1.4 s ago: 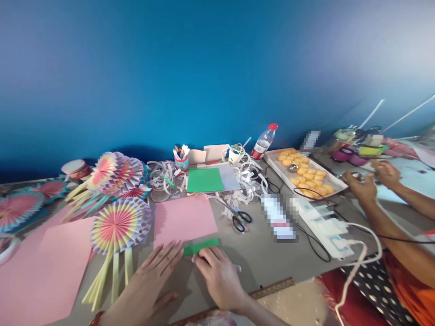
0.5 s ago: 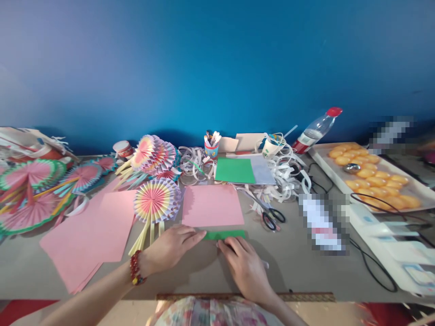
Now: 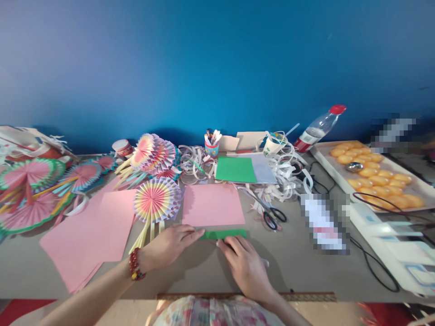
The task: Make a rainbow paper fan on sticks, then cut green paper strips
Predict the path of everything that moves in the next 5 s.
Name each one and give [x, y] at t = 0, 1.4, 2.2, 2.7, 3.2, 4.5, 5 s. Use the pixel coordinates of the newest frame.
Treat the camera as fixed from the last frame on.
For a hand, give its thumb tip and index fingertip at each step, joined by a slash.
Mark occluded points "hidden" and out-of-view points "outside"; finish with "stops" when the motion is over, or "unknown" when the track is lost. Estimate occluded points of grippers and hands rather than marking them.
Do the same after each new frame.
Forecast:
white craft knife: [242, 254] [255, 238] [246, 234] [258, 239] [256, 236] [259, 224] [254, 242]
folded green paper: [223, 235] [226, 230] [225, 233] [226, 233] [230, 236] [205, 275] [220, 245]
left hand: [185, 242]/[205, 231] [209, 233]/[212, 233] [209, 230]/[210, 227] [204, 224]/[210, 221] [217, 237]/[218, 232] [222, 254]/[224, 253] [220, 251]/[217, 244]
right hand: [226, 251]/[218, 243] [253, 241]/[250, 231] [247, 232]/[248, 240] [253, 237]/[263, 248] [253, 239]/[261, 247] [259, 229]/[253, 220] [264, 244]/[254, 238]

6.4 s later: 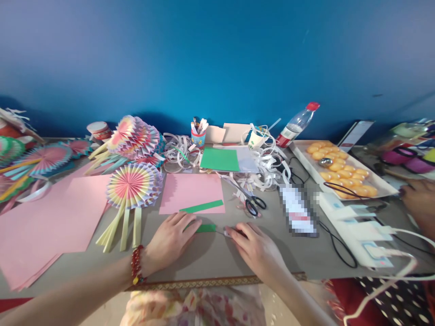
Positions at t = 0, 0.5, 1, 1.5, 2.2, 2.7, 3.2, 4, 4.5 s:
white craft knife: [228, 233] [228, 231] [224, 234] [223, 235] [221, 236] [219, 235] [214, 237] [206, 237] [200, 237]
folded green paper: [203, 228] [211, 227] [212, 227] [212, 228] [207, 229] [205, 228] [205, 228] [195, 228] [196, 228]
left hand: [196, 233]/[201, 224] [200, 277]/[214, 230] unknown
right hand: [238, 238]/[228, 231] [240, 237]/[227, 229] [233, 240]/[221, 230] [230, 239]/[220, 231] [226, 240]/[218, 235] [229, 240]/[218, 234] [222, 240]/[213, 234] [213, 243]/[204, 236] [206, 244]/[199, 236]

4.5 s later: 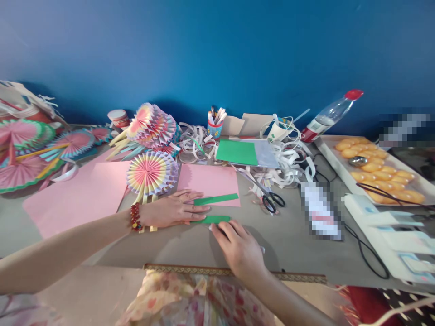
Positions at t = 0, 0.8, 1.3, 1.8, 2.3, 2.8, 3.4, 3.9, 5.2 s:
white craft knife: [213, 228] [207, 228] [202, 228] [193, 232] [240, 230] [251, 226] [255, 224] [265, 225] [252, 225]
folded green paper: [211, 219] [209, 219] [207, 219] [204, 220] [211, 221] [204, 223] [213, 259] [228, 224] [227, 217]
green paper strip: hidden hidden hidden hidden [213, 218] [201, 206] [198, 197] stops
left hand: [190, 223]/[207, 219] [187, 222]/[208, 219] [184, 233]/[207, 221] [177, 242]/[208, 221] [200, 227]/[203, 224] [195, 188]/[204, 175] [207, 239]/[206, 240] [223, 239]/[221, 225] [214, 216]/[221, 219]
right hand: [220, 235]/[213, 227] [214, 236]/[206, 227] [207, 236]/[201, 227] [197, 239]/[191, 230] [254, 239]/[241, 230] [263, 235]/[253, 224] [266, 234]/[256, 223] [276, 235]/[266, 224] [265, 229]/[252, 224]

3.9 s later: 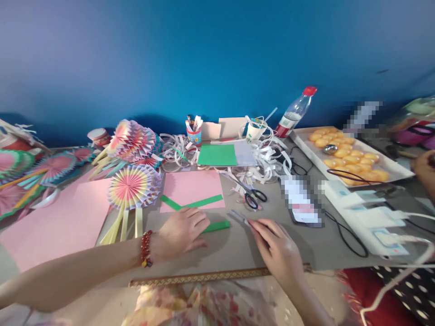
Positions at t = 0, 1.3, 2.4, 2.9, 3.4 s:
white craft knife: [247, 222] [236, 224] [232, 224] [232, 226] [227, 227]
folded green paper: [212, 227] [211, 220] [220, 219] [220, 220] [210, 219]
left hand: [208, 243]/[205, 229] [198, 221]/[205, 223] [208, 263]/[221, 220] [208, 263]/[221, 221] [204, 236]/[217, 211]
right hand: [258, 231]/[248, 221] [248, 226]/[236, 223] [242, 227]/[232, 223] [241, 230]/[230, 225] [237, 231]/[226, 226]

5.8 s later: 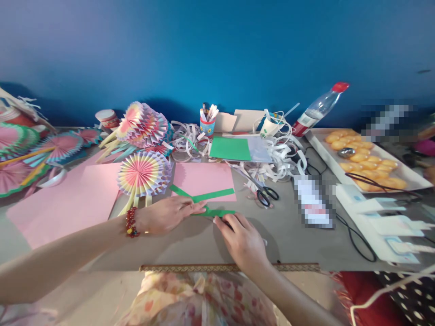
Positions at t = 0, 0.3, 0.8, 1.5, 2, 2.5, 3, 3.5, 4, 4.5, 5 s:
white craft knife: [217, 221] [210, 221] [209, 220] [207, 221] [204, 221] [202, 221] [195, 245] [225, 243] [228, 244] [229, 247] [246, 235]
folded green paper: [215, 214] [214, 213] [213, 213] [214, 215] [214, 215] [214, 216] [214, 215] [214, 215] [214, 215] [216, 217] [218, 223]
green paper strip: hidden hidden [200, 206] [200, 206] [201, 208] [201, 208] [202, 209] [206, 207] [219, 202] [213, 199] [213, 199]
left hand: [187, 213]/[207, 203] [185, 212]/[206, 202] [187, 208]/[197, 212] [187, 209]/[200, 213] [185, 211]/[199, 215] [183, 207]/[199, 216] [193, 220]/[198, 206] [195, 211]/[191, 213] [202, 205]/[200, 200] [205, 210]/[199, 213] [204, 217]/[198, 221]
right hand: [224, 227]/[216, 219] [215, 227]/[209, 220] [214, 228]/[208, 219] [212, 227]/[206, 219] [209, 228]/[203, 220] [206, 228]/[201, 219] [204, 251]/[198, 244] [241, 250]/[227, 243] [242, 250]/[229, 243] [247, 252]/[232, 246] [264, 247]/[250, 233]

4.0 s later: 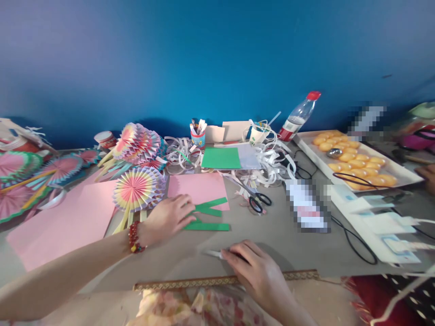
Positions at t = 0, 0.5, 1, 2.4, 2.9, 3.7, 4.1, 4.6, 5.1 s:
white craft knife: [221, 254] [221, 257] [237, 243] [240, 238] [239, 237] [234, 240] [231, 242] [228, 241] [216, 242]
folded green paper: [207, 226] [209, 227] [211, 233] [216, 235] [223, 233] [224, 232] [225, 232] [215, 233] [216, 233]
left hand: [194, 215]/[193, 211] [198, 220]/[193, 224] [198, 227]/[192, 233] [206, 236]/[209, 234] [211, 278]/[226, 235] [211, 280]/[226, 235] [211, 277]/[226, 233] [196, 274]/[213, 235] [196, 276]/[214, 234]
right hand: [235, 260]/[222, 254] [239, 262]/[224, 256] [256, 255]/[241, 241] [255, 244]/[243, 239] [252, 243]/[241, 237] [244, 246]/[234, 240] [239, 246]/[229, 241] [236, 246]/[226, 240] [222, 248]/[213, 241]

